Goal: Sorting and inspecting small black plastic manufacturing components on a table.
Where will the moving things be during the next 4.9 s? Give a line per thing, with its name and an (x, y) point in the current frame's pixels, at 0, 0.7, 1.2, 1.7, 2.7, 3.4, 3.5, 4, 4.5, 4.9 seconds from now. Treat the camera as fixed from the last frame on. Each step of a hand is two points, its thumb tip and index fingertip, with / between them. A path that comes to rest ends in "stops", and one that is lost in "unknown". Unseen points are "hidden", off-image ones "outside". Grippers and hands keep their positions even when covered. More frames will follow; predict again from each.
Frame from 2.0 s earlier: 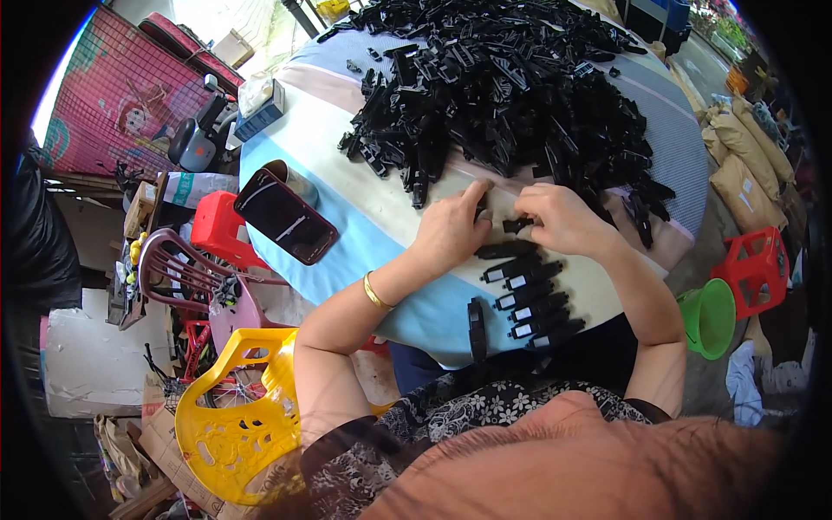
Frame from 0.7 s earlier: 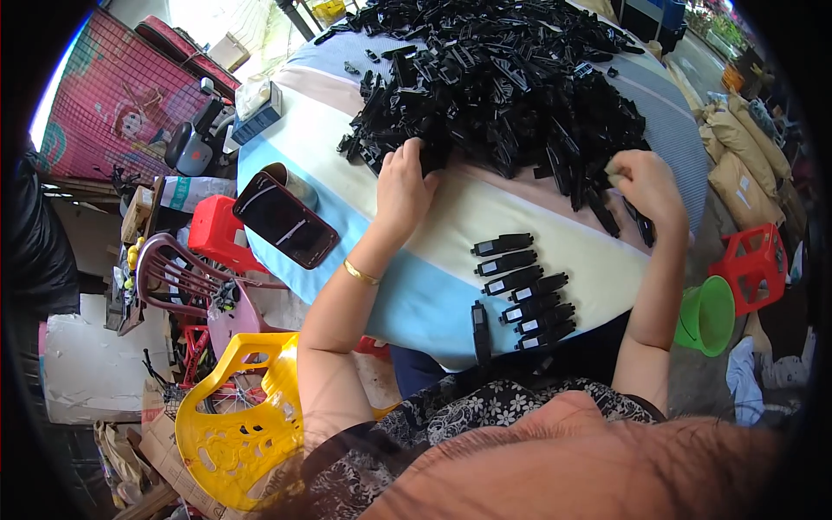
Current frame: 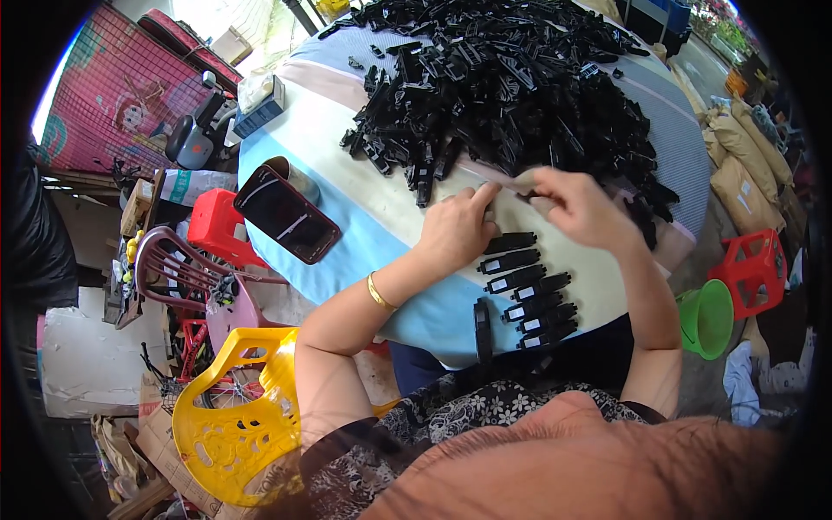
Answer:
black plastic housing: (489, 213) (489, 209) (506, 222) (488, 262) stops
black plastic housing: hidden hidden hidden (467, 166) (483, 206) (490, 212) (501, 213) (505, 215) (477, 213) (489, 211)
small black plastic clip: hidden hidden hidden hidden hidden hidden hidden (522, 172) (513, 220) (508, 208)
left hand: (487, 222)/(490, 195) (472, 219)/(474, 205) (486, 230)/(485, 209) (452, 187)/(451, 173) (470, 215)/(471, 197) (475, 224)/(475, 205) (466, 215)/(460, 187) (479, 209)/(491, 177) (480, 207)/(480, 188) (476, 220)/(480, 205)
right hand: (547, 203)/(527, 180) (531, 211)/(525, 201) (531, 217)/(520, 207) (634, 216)/(629, 196) (519, 206)/(511, 193) (528, 204)/(515, 193) (552, 200)/(535, 189) (530, 192)/(511, 164) (519, 233)/(513, 216) (517, 218)/(515, 204)

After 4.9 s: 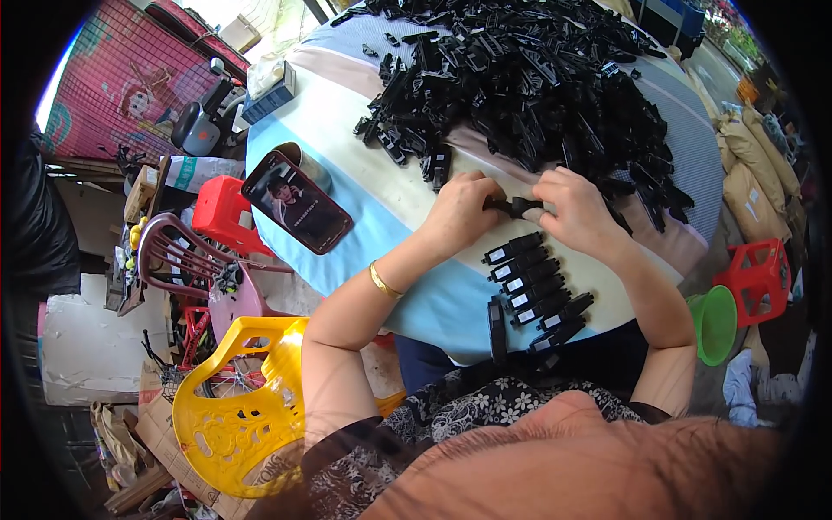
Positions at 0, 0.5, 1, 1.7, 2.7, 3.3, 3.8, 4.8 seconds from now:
black plastic housing: (507, 207) (519, 213) (537, 235) (537, 235) (537, 235) (537, 235) hidden hidden
black plastic housing: hidden hidden (443, 161) (528, 214) (524, 212) (542, 217) (557, 222) (548, 227)
left hand: (493, 215)/(497, 200) (489, 218)/(498, 208) (453, 181)/(440, 156) (513, 227)/(527, 206) (507, 222)/(518, 201) (529, 191)/(532, 172) (547, 227)/(550, 211) (535, 237)/(540, 215)
right hand: (535, 214)/(534, 200) (557, 217)/(548, 207) (634, 156)/(637, 145) (596, 153)/(612, 139) (649, 197)/(676, 152) (548, 128)/(580, 103) (656, 120)/(667, 113) (607, 219)/(599, 200)

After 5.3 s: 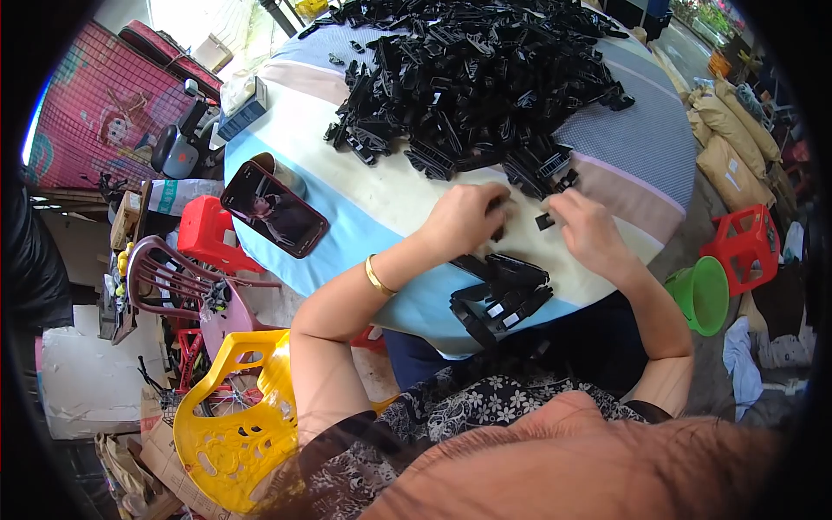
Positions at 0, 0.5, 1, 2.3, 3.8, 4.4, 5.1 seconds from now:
black plastic housing: (497, 218) (517, 222) (519, 234) (523, 248) stops
black plastic housing: hidden hidden hidden (511, 207) (520, 216) (514, 241) (514, 241)
left hand: (499, 210)/(503, 192) (507, 236)/(506, 217) (506, 247)/(506, 230) (496, 221)/(496, 202) (503, 232)/(496, 214) (490, 195)/(506, 168) (498, 189)/(488, 159)
right hand: (567, 224)/(549, 206) (553, 226)/(545, 216) (546, 234)/(544, 230) (545, 212)/(538, 204) (556, 217)/(550, 208) (546, 168)/(526, 161) (527, 175)/(510, 161)

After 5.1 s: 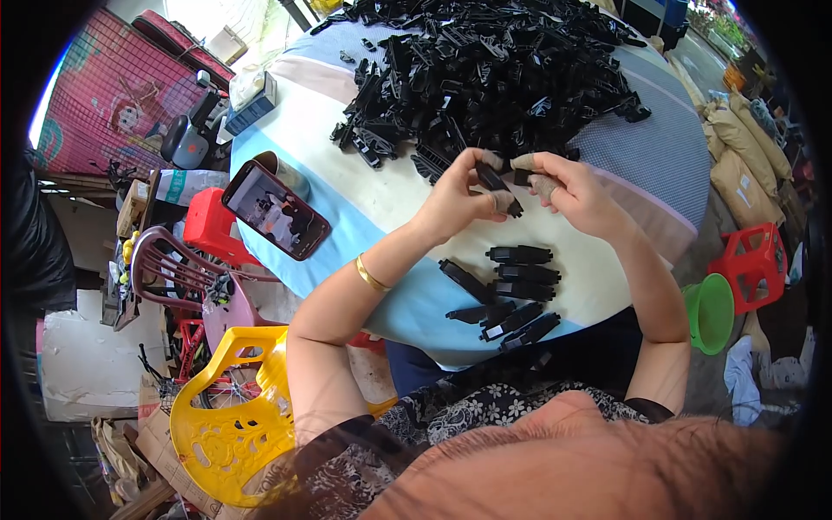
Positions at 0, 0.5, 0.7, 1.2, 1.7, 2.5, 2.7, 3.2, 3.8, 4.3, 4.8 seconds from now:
black plastic housing: (498, 188) (507, 208) (510, 209) (517, 248) (509, 252) stops
black plastic housing: hidden hidden hidden (566, 187) (520, 214) (505, 209) (504, 205) (511, 207) (512, 208) (516, 215) (517, 237)
small black plastic clip: hidden hidden hidden hidden (542, 181) (526, 189) (511, 196) (533, 201) (536, 191) hidden hidden
left hand: (507, 200)/(498, 167) (489, 221)/(485, 201) (488, 220)/(484, 203) (498, 253)/(493, 235) (510, 229)/(506, 203) (495, 219)/(495, 201) (493, 219)/(494, 202) (490, 220)/(491, 202) (493, 217)/(491, 203) (500, 232)/(497, 217) (488, 207)/(496, 195)
right hand: (538, 187)/(521, 170) (532, 208)/(533, 197) (544, 207)/(542, 201) (579, 195)/(564, 177) (543, 180)/(537, 167) (520, 205)/(518, 186) (506, 217)/(512, 195) (553, 207)/(544, 197) (555, 197)/(543, 191) (541, 213)/(534, 208) (576, 168)/(582, 152)

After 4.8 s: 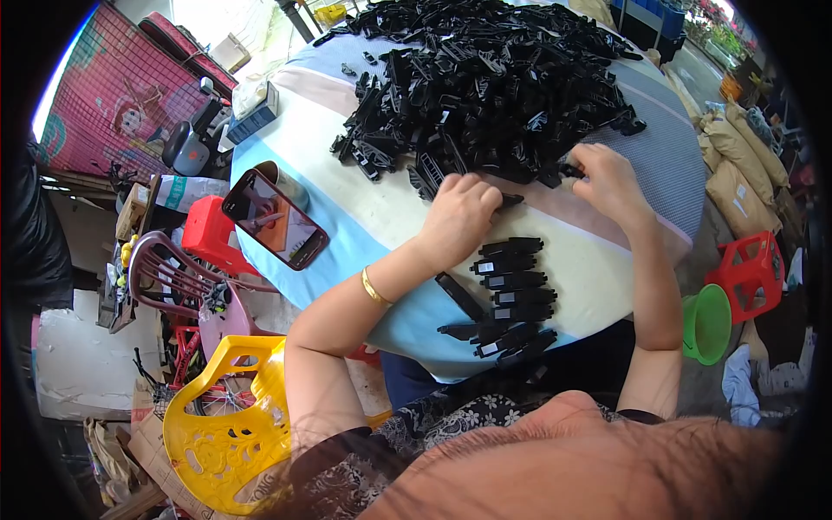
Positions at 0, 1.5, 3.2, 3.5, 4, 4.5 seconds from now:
black plastic housing: (507, 200) (507, 224) (521, 253) stops
black plastic housing: hidden hidden hidden (512, 210) (509, 210) (514, 233)
left hand: (484, 221)/(492, 209) (498, 238)/(497, 220) (495, 234)/(503, 209) (497, 220)/(521, 195) (502, 221)/(500, 202) (497, 242)/(500, 225)
right hand: (572, 181)/(577, 165) (514, 213)/(510, 192) (545, 219)/(532, 202) (560, 200)/(553, 185) (553, 210)/(539, 200) (543, 234)/(532, 229)

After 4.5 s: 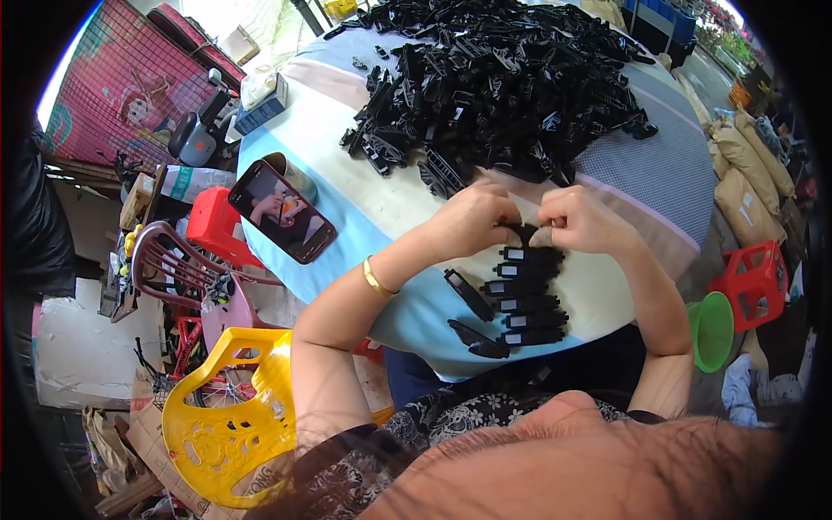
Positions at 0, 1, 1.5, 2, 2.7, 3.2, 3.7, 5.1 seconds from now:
black plastic housing: hidden (506, 204) (517, 216) (519, 216) (513, 235) (513, 235) (513, 235) hidden
black plastic housing: hidden hidden hidden hidden (481, 196) (497, 204) (504, 203) (508, 208)
left hand: (505, 241)/(509, 225) (484, 213)/(491, 192) (490, 225)/(490, 213) (497, 225)/(497, 215) (456, 202)/(460, 188) (493, 192)/(494, 180) (476, 211)/(480, 200) (491, 222)/(494, 206)
right hand: (552, 235)/(541, 230) (533, 214)/(519, 189) (555, 212)/(542, 203) (549, 210)/(538, 204) (514, 198)/(493, 183) (513, 201)/(506, 186) (536, 204)/(528, 193) (525, 210)/(520, 203)

